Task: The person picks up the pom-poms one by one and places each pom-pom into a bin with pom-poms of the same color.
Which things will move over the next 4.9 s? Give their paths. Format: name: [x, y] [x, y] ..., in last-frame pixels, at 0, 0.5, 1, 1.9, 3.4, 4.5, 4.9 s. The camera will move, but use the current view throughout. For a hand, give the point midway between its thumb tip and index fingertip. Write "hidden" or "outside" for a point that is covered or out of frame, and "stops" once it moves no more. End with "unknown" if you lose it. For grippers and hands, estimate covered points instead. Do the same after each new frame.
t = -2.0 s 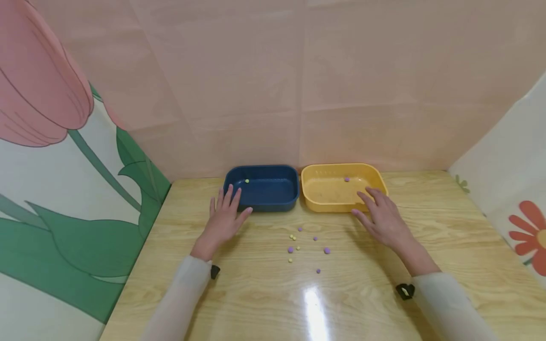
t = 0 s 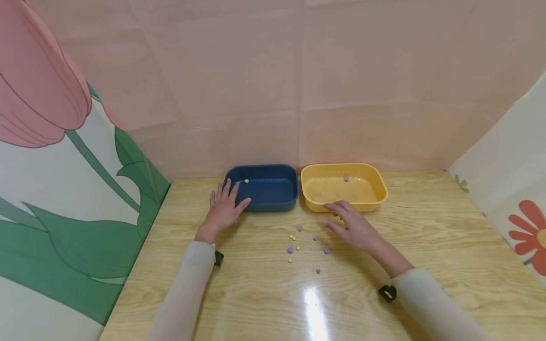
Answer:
small yellow pom-pom: [298, 248] [298, 248] [298, 248] [298, 248] [299, 251] [296, 229] [293, 223]
right hand: [334, 215] [328, 220] [321, 231] [310, 249] [310, 252] [308, 231] [306, 224]

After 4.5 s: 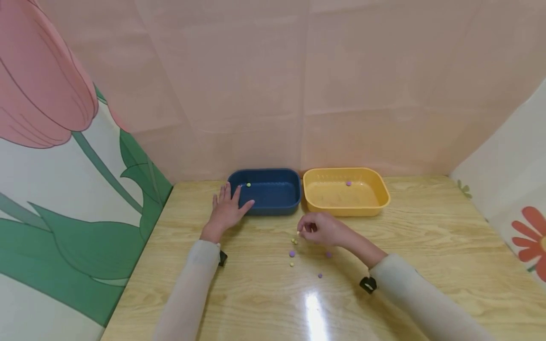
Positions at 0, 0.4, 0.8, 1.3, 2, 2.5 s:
small yellow pom-pom: [298, 232] [295, 226] [292, 216] [290, 207] [288, 196] [287, 191]
right hand: [311, 235] [308, 227] [304, 217] [302, 209] [300, 198] [298, 192]

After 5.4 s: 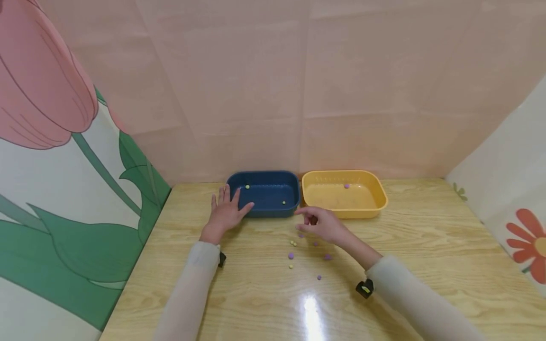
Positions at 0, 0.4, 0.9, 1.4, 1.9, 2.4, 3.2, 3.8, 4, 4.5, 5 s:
small yellow pom-pom: [294, 244] [294, 244] [294, 244] [294, 244] [294, 244] [294, 244] [295, 243] [295, 239] [296, 235] [294, 228] [291, 220]
right hand: [306, 221] [310, 233] [309, 239] [306, 243] [306, 244] [305, 245] [303, 245] [306, 241] [306, 238] [304, 231] [301, 222]

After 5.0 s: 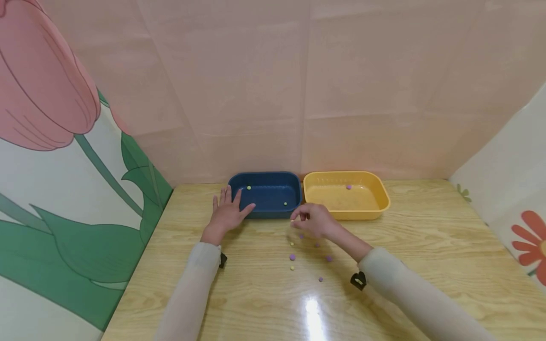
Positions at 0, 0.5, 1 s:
small yellow pom-pom: [292, 222] [287, 215] [282, 204]
right hand: [302, 223] [297, 214] [292, 205]

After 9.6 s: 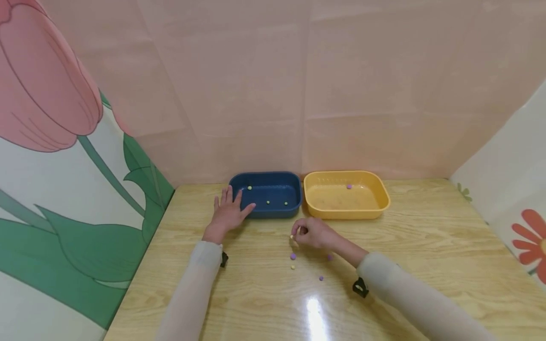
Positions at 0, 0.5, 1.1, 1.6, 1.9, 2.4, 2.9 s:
small yellow pom-pom: [291, 237] [289, 228] [286, 213] [285, 199] [283, 192] [281, 186] [280, 197]
right hand: [305, 238] [302, 230] [298, 214] [296, 201] [293, 194] [292, 187] [291, 184]

